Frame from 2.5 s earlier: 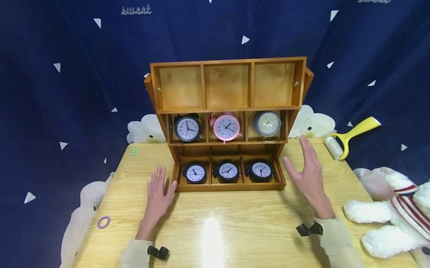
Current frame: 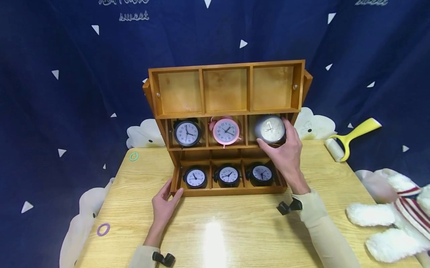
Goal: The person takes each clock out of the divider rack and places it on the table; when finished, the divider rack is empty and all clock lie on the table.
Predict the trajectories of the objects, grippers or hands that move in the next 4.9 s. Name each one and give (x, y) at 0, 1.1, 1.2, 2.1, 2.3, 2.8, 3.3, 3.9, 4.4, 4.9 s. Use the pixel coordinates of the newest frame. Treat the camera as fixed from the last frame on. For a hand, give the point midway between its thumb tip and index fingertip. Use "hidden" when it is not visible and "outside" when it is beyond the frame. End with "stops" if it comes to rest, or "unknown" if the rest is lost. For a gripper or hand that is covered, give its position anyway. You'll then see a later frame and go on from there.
gray round alarm clock: (271, 130) (304, 145) (306, 144) (308, 145) (307, 145) (312, 146) stops
right hand: (272, 130) (307, 146) (308, 145) (310, 145) (310, 144) (314, 145) (312, 147) (314, 145) (317, 139) (317, 138)

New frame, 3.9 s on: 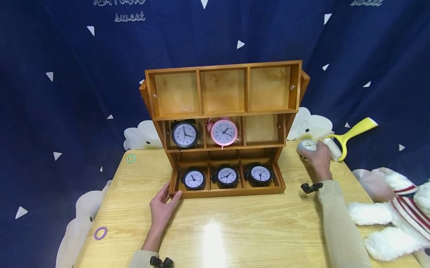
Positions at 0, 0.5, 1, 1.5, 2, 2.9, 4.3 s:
right hand: (312, 145) (314, 139) (314, 138) (310, 139) (287, 143) (239, 144) (224, 135)

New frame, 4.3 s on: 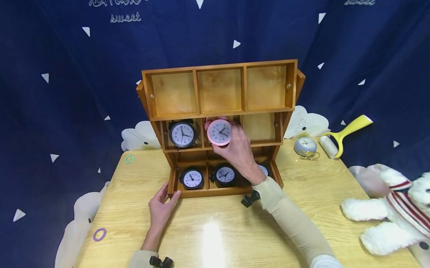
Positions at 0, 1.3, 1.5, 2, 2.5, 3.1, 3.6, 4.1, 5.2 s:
pink alarm clock: (219, 132) (236, 139) (242, 142) (260, 145) (285, 145) (313, 138) (306, 138) (294, 143) (286, 147)
right hand: (221, 134) (239, 142) (245, 144) (264, 148) (288, 147) (314, 140) (307, 139) (293, 144) (284, 148)

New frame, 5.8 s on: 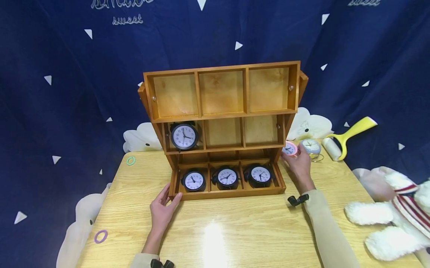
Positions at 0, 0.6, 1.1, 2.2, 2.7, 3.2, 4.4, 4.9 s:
black alarm clock: (261, 176) (261, 176) (261, 176) (261, 176) (260, 175) (260, 175) (267, 172) (275, 171)
right hand: (289, 151) (291, 154) (289, 163) (264, 172) (263, 174) (263, 173) (267, 172) (275, 170)

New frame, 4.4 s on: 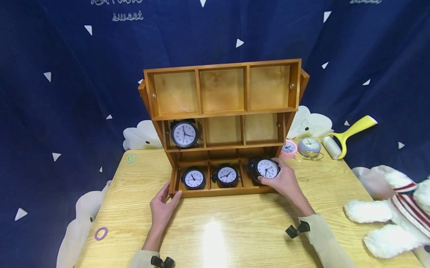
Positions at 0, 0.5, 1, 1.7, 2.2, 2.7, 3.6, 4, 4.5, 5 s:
black alarm clock: (267, 170) (275, 169) (292, 169) (319, 169) (328, 172) stops
right hand: (267, 170) (275, 168) (293, 169) (319, 168) (328, 170) (330, 171) (326, 163) (315, 161) (297, 165) (265, 173)

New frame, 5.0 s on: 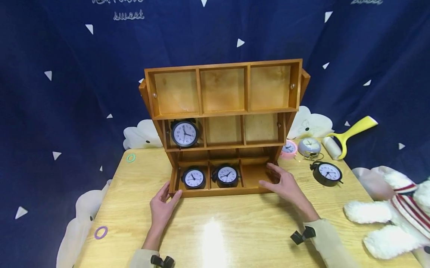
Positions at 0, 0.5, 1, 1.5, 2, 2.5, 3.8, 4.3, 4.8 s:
black alarm clock: (227, 175) (227, 175) (227, 175) (227, 175) (226, 175) (232, 170) (289, 171) (306, 171) (305, 173)
right hand: (265, 173) (240, 176) (230, 177) (229, 176) (229, 177) (233, 171) (291, 172) (309, 171) (307, 173)

